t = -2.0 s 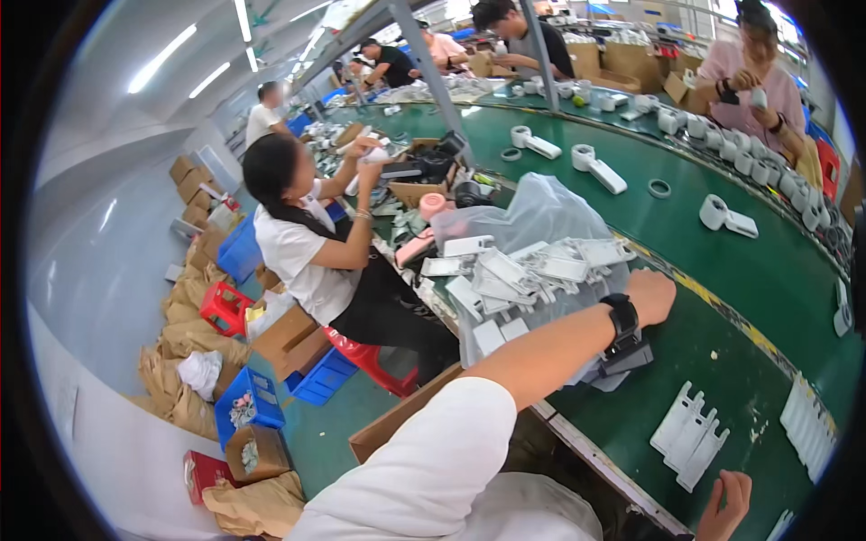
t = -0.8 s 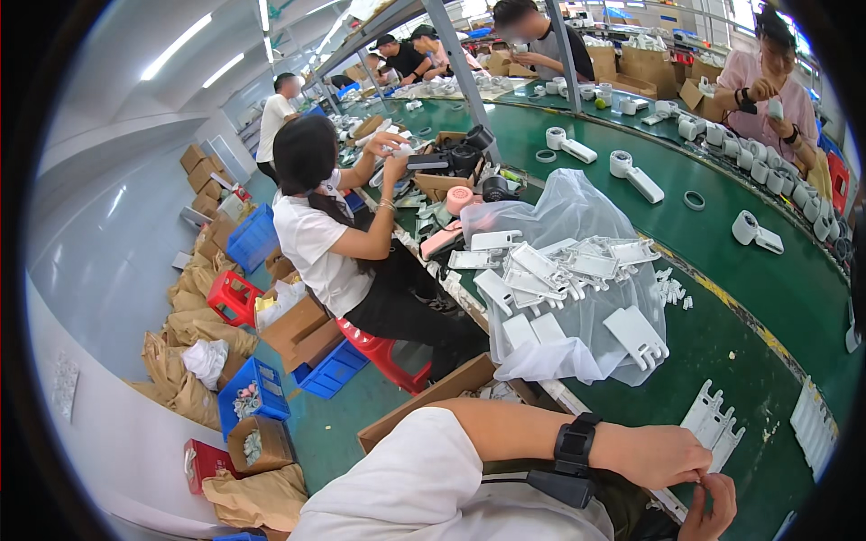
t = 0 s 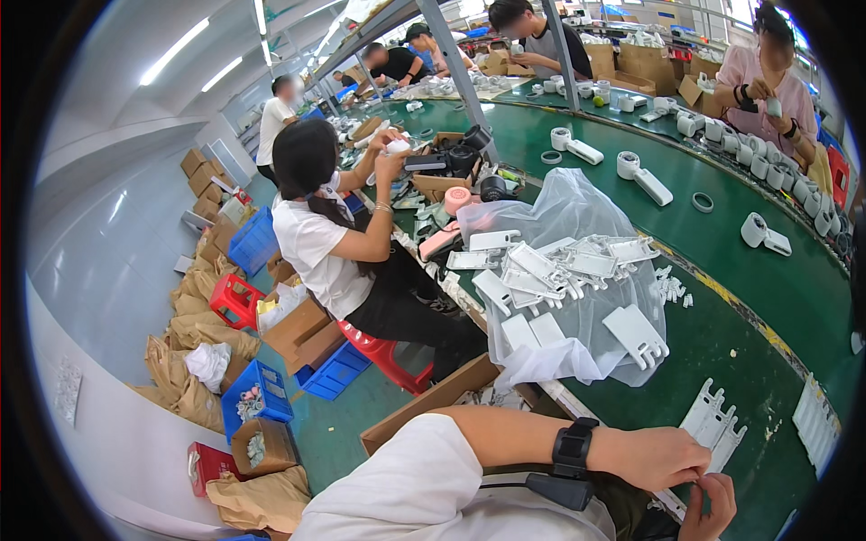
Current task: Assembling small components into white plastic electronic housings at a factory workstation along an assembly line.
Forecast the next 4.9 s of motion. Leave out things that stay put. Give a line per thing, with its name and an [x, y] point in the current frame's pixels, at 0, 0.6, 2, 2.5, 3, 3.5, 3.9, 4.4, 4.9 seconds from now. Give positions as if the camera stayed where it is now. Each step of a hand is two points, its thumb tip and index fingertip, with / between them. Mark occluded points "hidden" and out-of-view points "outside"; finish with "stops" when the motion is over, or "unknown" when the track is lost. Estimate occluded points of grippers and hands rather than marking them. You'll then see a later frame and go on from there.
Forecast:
left hand: [686, 482]/[684, 475] [683, 485]/[686, 476] [659, 481]/[687, 456] [658, 483]/[686, 456] [661, 482]/[690, 452] [658, 275]/[654, 269] [662, 307]/[661, 301] [659, 302]/[658, 297] [658, 295]/[655, 290]
right hand: [695, 486]/[701, 480] [696, 483]/[700, 478] [721, 418]/[719, 420] [720, 428]/[716, 429] [723, 445]/[725, 431] [709, 486]/[714, 475] [723, 489]/[725, 483] [718, 481]/[720, 474] [715, 482]/[719, 474]

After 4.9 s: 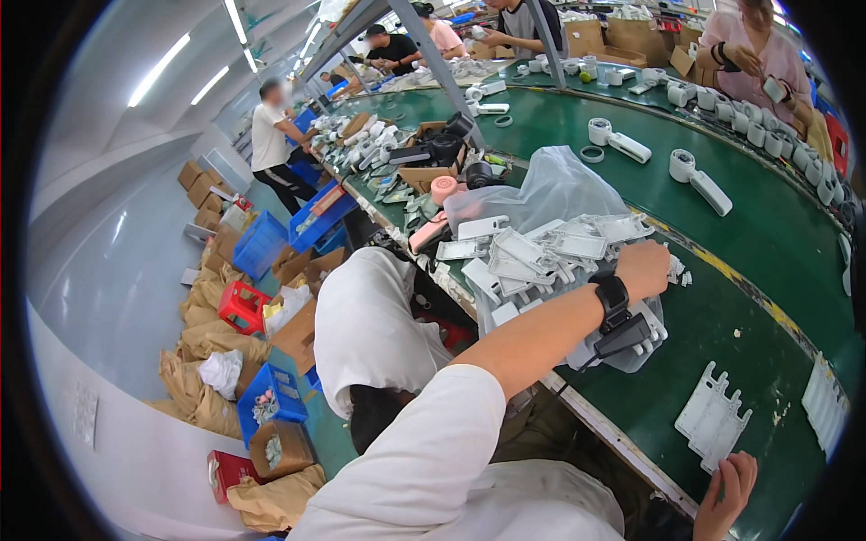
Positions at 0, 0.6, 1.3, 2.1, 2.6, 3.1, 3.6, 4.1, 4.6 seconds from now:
small white component: hidden hidden [697, 428] hidden hidden [679, 418] [670, 440] hidden hidden
left hand: [656, 274]/[653, 269] [704, 395]/[700, 391] [684, 437]/[687, 429] [668, 453]/[681, 439] [662, 457]/[680, 442] [671, 422]/[678, 413] [666, 443]/[677, 440] [664, 444]/[685, 425] [667, 454]/[689, 429]
right hand: [720, 471]/[724, 463] [713, 456]/[728, 429] [698, 443]/[701, 430] [698, 448]/[705, 425] [696, 457]/[696, 435] [705, 451]/[696, 419] [677, 447]/[686, 435] [713, 404]/[712, 402] [711, 405]/[714, 395]

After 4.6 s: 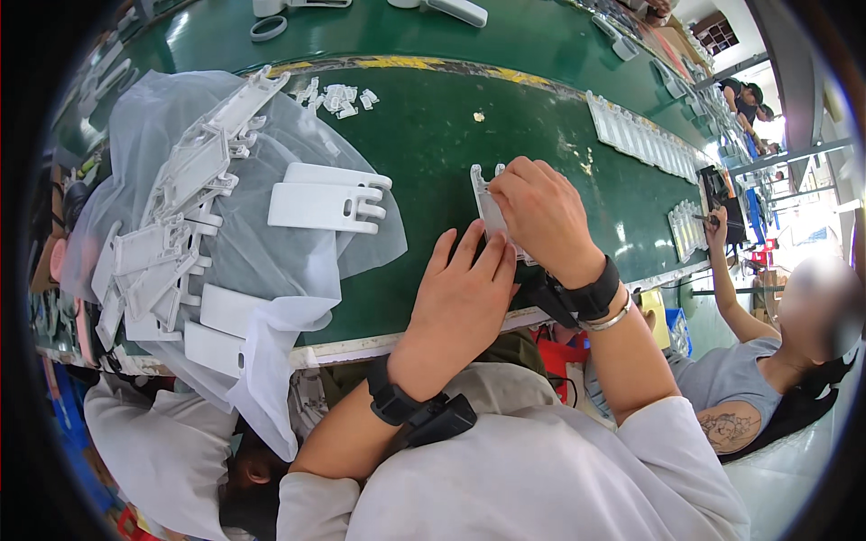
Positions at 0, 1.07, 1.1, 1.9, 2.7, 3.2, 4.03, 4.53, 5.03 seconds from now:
white plastic pronged housing: [487, 203] [487, 203] [487, 203] [498, 200] [585, 201] [625, 221] [649, 234] [657, 239] [657, 239]
white plastic pronged housing: hidden hidden hidden [512, 207] [592, 206] [631, 224] [658, 236] stops
white plastic pronged housing: hidden hidden hidden [541, 214] [613, 213] [647, 230] [670, 241] stops
left hand: [508, 285]/[507, 247] [492, 282]/[499, 242] [491, 282]/[499, 243] [460, 285]/[465, 240] [554, 264]/[571, 226] [597, 282]/[619, 241] [521, 316]/[540, 281] unknown
right hand: [506, 205]/[501, 194] [491, 210]/[490, 201] [490, 215]/[490, 204] [492, 297]/[513, 254] [566, 266]/[579, 236] [602, 262]/[616, 247] [642, 267]/[648, 254] [562, 272]/[571, 258] [554, 260]/[563, 250]

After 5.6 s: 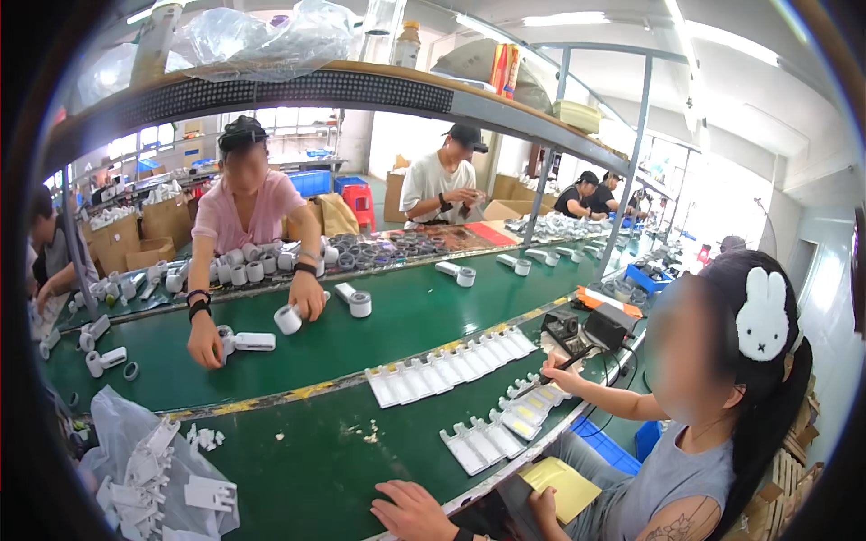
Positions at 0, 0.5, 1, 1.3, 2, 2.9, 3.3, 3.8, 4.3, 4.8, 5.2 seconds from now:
white plastic pronged housing: [208, 496] [208, 496] [224, 482] [319, 507] [312, 491] [331, 491] stops
white plastic pronged housing: [211, 483] [211, 483] [227, 471] [303, 512] [359, 488] stops
small white component: hidden hidden hidden hidden hidden hidden [225, 425] [290, 486] hidden hidden hidden
left hand: [211, 452]/[172, 413] [180, 505]/[171, 481] [212, 492]/[213, 469] [315, 515]/[326, 501] [317, 495]/[291, 466] [306, 495]/[294, 470] [222, 430]/[217, 427] [283, 493]/[278, 488] [356, 527]/[349, 512] [384, 540]/[374, 509] [385, 537]/[373, 504]
right hand: [378, 510]/[379, 502] [392, 496]/[390, 490] [395, 499]/[393, 493] outside/[350, 513] [369, 516]/[367, 501] [376, 526]/[359, 508] [369, 522]/[355, 508] [361, 521]/[348, 507] [374, 511]/[363, 505] [361, 474]/[362, 475] [367, 485]/[364, 482]

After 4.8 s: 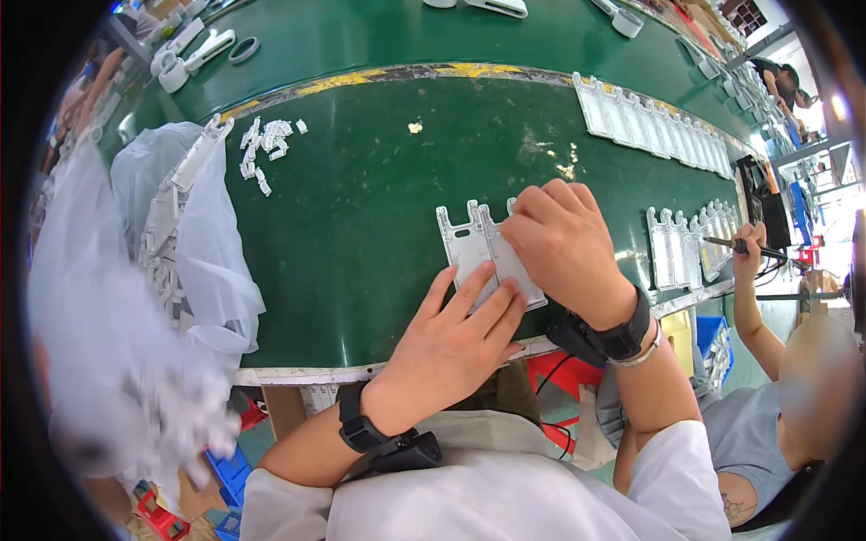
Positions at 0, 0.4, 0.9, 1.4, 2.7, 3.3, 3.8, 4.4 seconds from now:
white plastic pronged housing: hidden hidden hidden hidden [418, 342] [420, 344] [422, 338] [426, 299]
left hand: [505, 350]/[517, 301] [508, 346]/[521, 294] [279, 314]/[257, 277] [302, 273]/[278, 225] [410, 298]/[392, 260] [411, 309]/[395, 277] [417, 303]/[403, 276] [413, 258]/[393, 223]
right hand: [521, 237]/[522, 239] [523, 259]/[521, 252] [547, 308]/[544, 294] [544, 314]/[542, 303] [560, 140]/[582, 98] [545, 65]/[552, 48] [505, 343]/[515, 334] [479, 378]/[481, 359]

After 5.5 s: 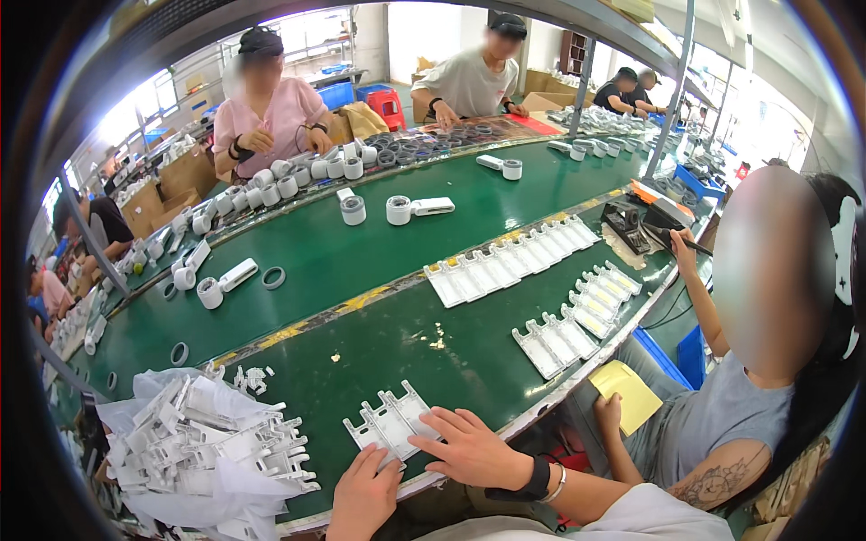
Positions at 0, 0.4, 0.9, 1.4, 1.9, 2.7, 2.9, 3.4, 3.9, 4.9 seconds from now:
white plastic pronged housing: [369, 436] [383, 432] stops
small white component: hidden hidden hidden hidden hidden hidden hidden hidden [402, 499] [414, 478]
left hand: [397, 479]/[396, 465] [410, 473]/[410, 458] [354, 490]/[341, 469] [258, 380]/[260, 367] [268, 381]/[269, 382] [262, 384]/[263, 381] [266, 383]/[265, 384] [264, 380]/[262, 380] [386, 499]/[385, 493] [408, 479]/[404, 477]
right hand: [429, 465]/[415, 439] [438, 463]/[427, 441] [463, 433]/[455, 410] [457, 417]/[454, 402] [453, 420]/[449, 410] [449, 418]/[446, 408] [448, 418]/[447, 409] [449, 416]/[448, 408] [434, 467]/[421, 441] [421, 477]/[411, 466]

